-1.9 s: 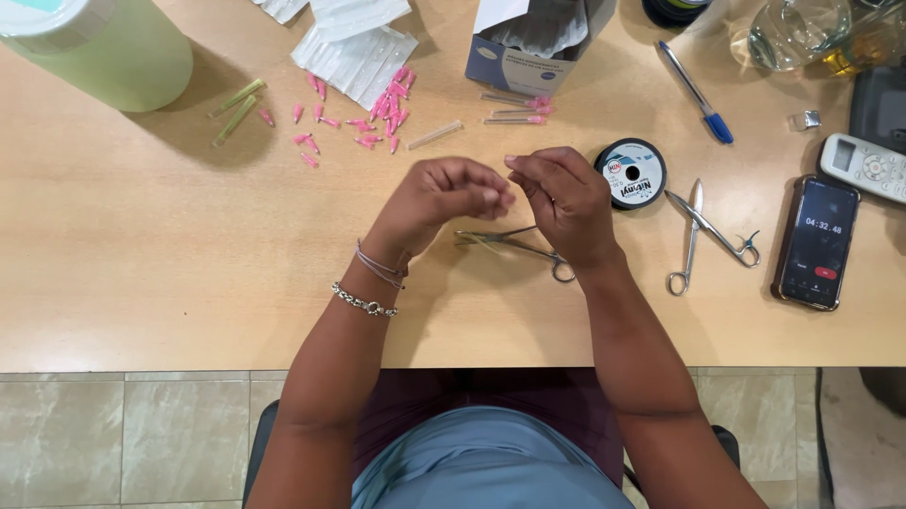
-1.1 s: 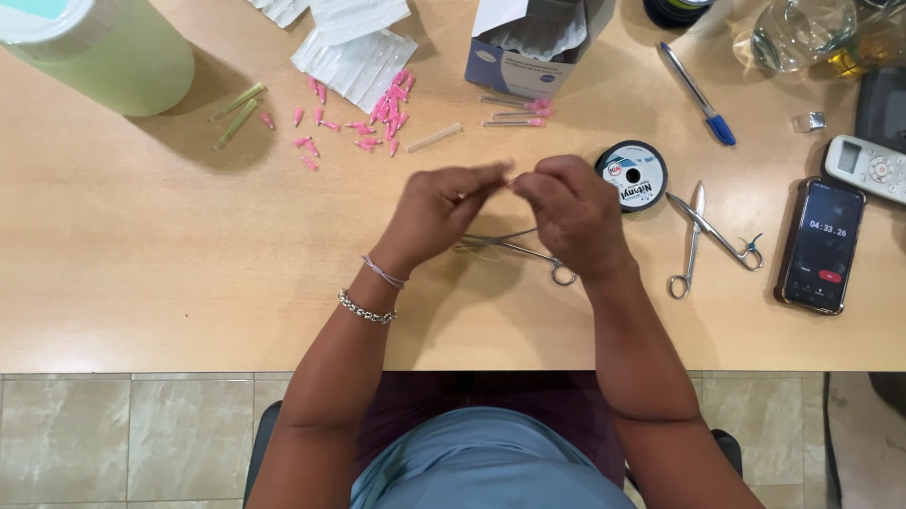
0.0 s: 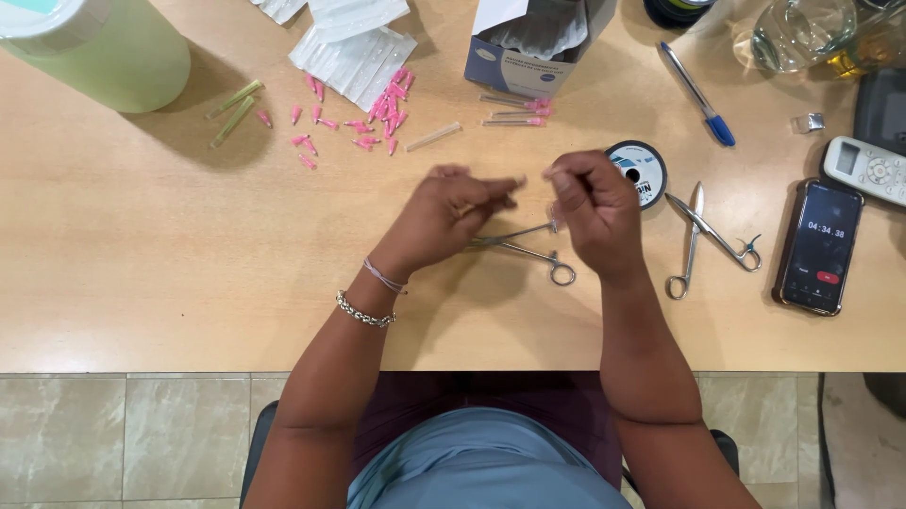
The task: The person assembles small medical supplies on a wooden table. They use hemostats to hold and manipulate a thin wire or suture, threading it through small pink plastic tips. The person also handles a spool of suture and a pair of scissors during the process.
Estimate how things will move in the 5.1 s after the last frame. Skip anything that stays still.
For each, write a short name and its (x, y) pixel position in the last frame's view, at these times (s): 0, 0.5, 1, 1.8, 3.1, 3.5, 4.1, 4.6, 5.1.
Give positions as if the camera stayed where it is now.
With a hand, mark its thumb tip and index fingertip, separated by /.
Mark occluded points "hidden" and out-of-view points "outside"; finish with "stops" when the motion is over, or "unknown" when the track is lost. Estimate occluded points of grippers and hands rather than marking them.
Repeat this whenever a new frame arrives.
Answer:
needle with yellow-green thread: (535, 178) (467, 152) (532, 188) (523, 183) (491, 162) (510, 200) (507, 238) (506, 195) (515, 184)
left hand: (505, 206)/(509, 213) (469, 171)/(471, 127) (505, 221)/(520, 212) (510, 207)/(520, 201) (497, 178)/(497, 143) (510, 221)/(520, 192) (504, 254)/(515, 209) (496, 203)/(501, 164) (505, 191)/(509, 180)
right hand: (556, 174)/(545, 176) (492, 207)/(491, 204) (541, 174)/(540, 174) (535, 174)/(529, 179) (511, 188)/(503, 199) (518, 201)/(513, 171) (504, 246)/(492, 230) (519, 190)/(521, 189) (525, 179)/(526, 181)

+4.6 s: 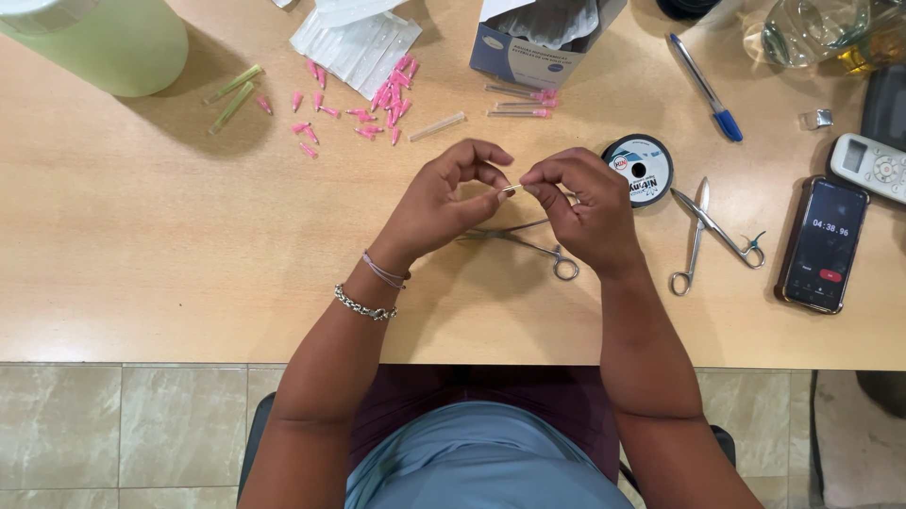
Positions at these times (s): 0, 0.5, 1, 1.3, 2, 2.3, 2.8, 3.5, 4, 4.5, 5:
clear plastic needle cap: (437, 126) (437, 126) (437, 126) (437, 126) (437, 126) (437, 126) (461, 145) (502, 176) (488, 179) (489, 179) (505, 187)
needle with yellow-green thread: (511, 188) (521, 178) (520, 179) (516, 181) (505, 185) (509, 175) (532, 165) (521, 176) (513, 177) (511, 181) (516, 188)
left hand: (501, 196)/(506, 156) (511, 184)/(515, 173) (505, 184)/(509, 185) (501, 193)/(504, 198) (504, 187)/(507, 182) (494, 156)/(497, 171) (469, 133)/(466, 132) (508, 179)/(524, 166) (511, 184)/(516, 172) (506, 183)/(509, 156) (507, 190)/(509, 172)
right hand: (525, 183)/(526, 182) (531, 172)/(532, 174) (518, 192)/(520, 172) (492, 209)/(491, 162) (506, 188)/(503, 179) (520, 165)/(519, 167) (542, 157)/(542, 158) (537, 170)/(535, 169) (521, 173)/(521, 174) (521, 177)/(522, 179) (510, 190)/(519, 176)

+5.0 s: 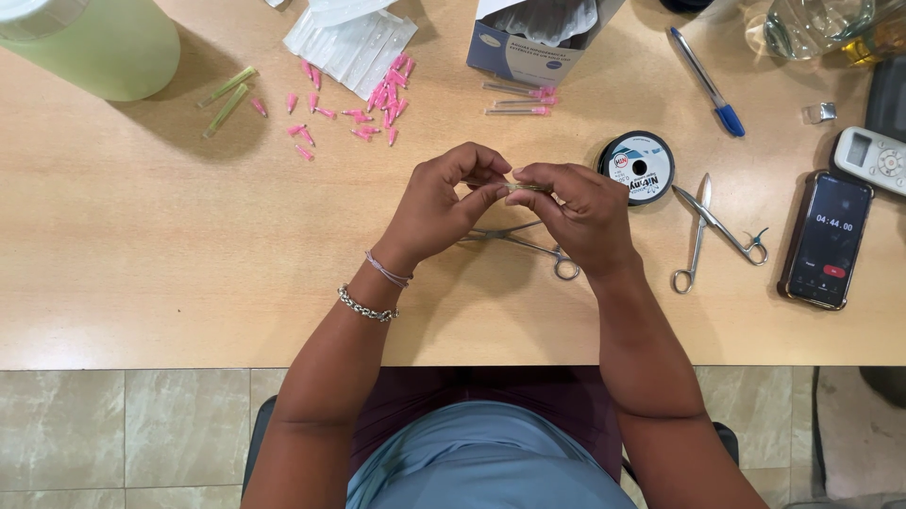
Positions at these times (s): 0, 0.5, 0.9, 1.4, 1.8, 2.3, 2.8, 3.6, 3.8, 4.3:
clear plastic needle cap: (504, 187) (502, 177) (494, 181) (507, 185) (509, 194) (511, 193) (511, 195) (509, 177) (509, 170) (416, 125)
needle with yellow-green thread: (515, 187) (519, 175) (515, 179) (515, 186) (514, 195) (515, 193) (513, 195) (517, 174) (516, 168) (422, 120)
left hand: (506, 189)/(508, 170) (496, 179)/(511, 162) (508, 183)/(512, 172) (499, 189)/(502, 190) (503, 199)/(505, 202) (507, 198)/(506, 200) (511, 200)/(511, 200) (503, 182)/(520, 161) (501, 179)/(519, 157) (410, 126)/(423, 108)
right hand: (509, 189)/(518, 175) (530, 180)/(536, 162) (517, 179)/(522, 171) (511, 198)/(513, 169) (508, 200)/(510, 186) (518, 198)/(520, 190) (517, 195)/(518, 191) (527, 166)/(540, 160) (524, 163)/(532, 163) (542, 153)/(538, 147)

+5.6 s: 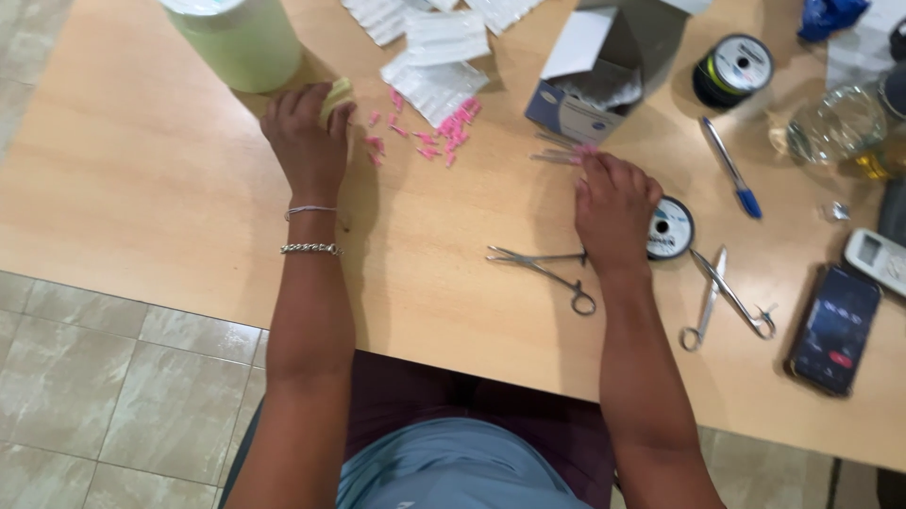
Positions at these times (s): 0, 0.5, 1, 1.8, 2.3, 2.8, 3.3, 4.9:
black spool of green thread with white label: (667, 228) (667, 228) (667, 228) (667, 228) (667, 228) (654, 225) (635, 334) (809, 331)
needle with pink hub: (569, 160) (561, 171) (552, 183) (548, 197) stops
clear plastic needle cap: (556, 157) (551, 161) (546, 174) (539, 195) (517, 185) (496, 175) (476, 166) (476, 166)
left hand: (346, 102)/(330, 87) (544, 184)/(547, 175) (546, 186)/(545, 183) (531, 198)/(546, 192) (498, 176)/(507, 157) (520, 184)/(522, 164) (570, 341)/(576, 294) (380, 205)/(386, 199)
right hand: (581, 185)/(581, 158) (559, 180)/(555, 174) (564, 184)/(566, 177) (572, 190)/(577, 193) (559, 212)/(567, 202) (625, 248)/(684, 195) (600, 379)/(704, 335) (822, 332)/(867, 306)

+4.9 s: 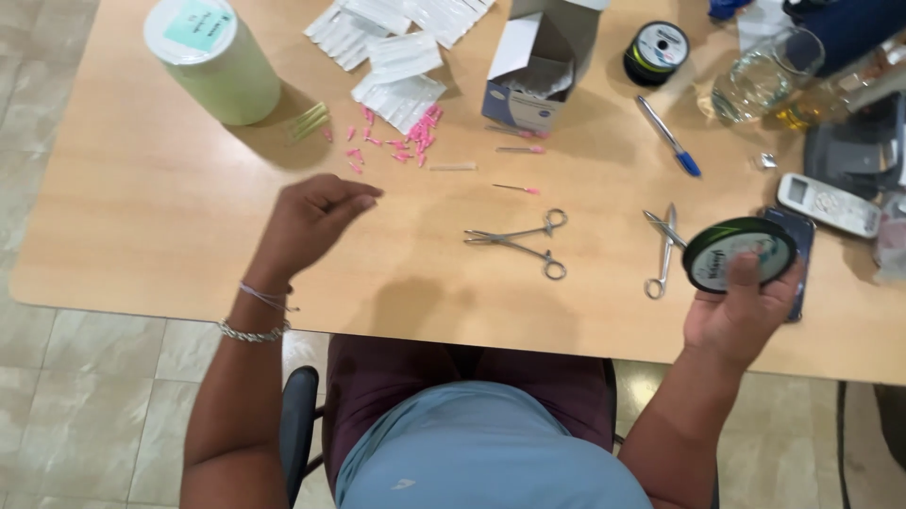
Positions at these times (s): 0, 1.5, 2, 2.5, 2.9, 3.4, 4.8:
black spool of green thread with white label: (738, 256) (615, 227) stops
length of thin yellow-green thread: hidden hidden hidden hidden (593, 236) (588, 230) (556, 206)
right hand: (743, 253)/(778, 228) (629, 211)/(626, 204) (587, 249)/(584, 245) (596, 239)/(592, 238) (609, 232)/(607, 230) (599, 229)/(598, 228) (671, 278)/(699, 254)

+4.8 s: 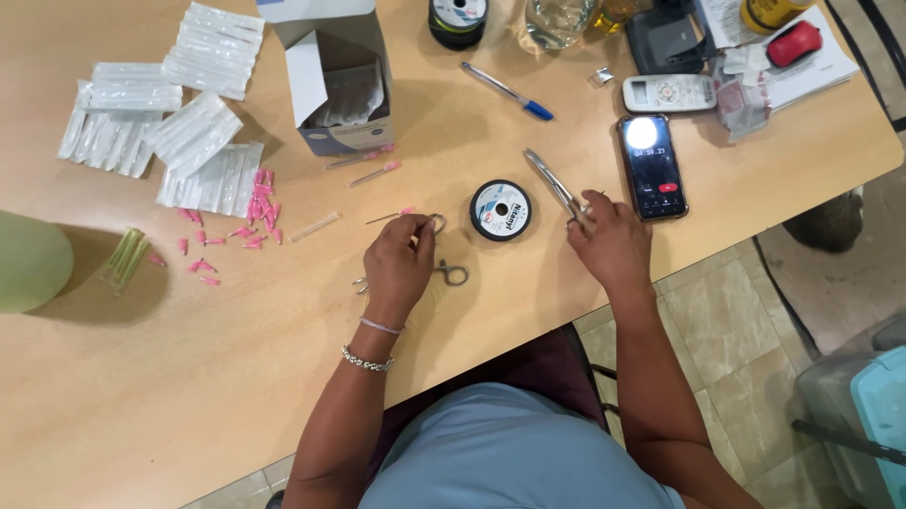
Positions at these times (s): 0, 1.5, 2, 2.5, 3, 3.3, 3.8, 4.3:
steel scissors: (562, 194) (549, 206) (558, 212) stops
needle with pink hub: (392, 215) (392, 215) (392, 215) (392, 215) (392, 215) (409, 213) (368, 216) (326, 220)
length of thin yellow-green thread: (436, 223) (412, 220) (392, 285) (460, 281) (470, 278) (473, 275) hidden hidden
left hand: (429, 226)/(428, 227) (408, 220)/(406, 217) (391, 288)/(390, 281) (457, 287)/(456, 276) (467, 272)/(466, 262) (411, 227)/(407, 219) (393, 223)/(401, 223) (311, 216)/(301, 197)
right hand: (572, 228)/(586, 194) (540, 249)/(555, 234) (563, 258)/(590, 234) (462, 288)/(461, 269) (477, 282)/(476, 271) (476, 275)/(474, 270) (710, 114)/(692, 111) (406, 155)/(412, 158)

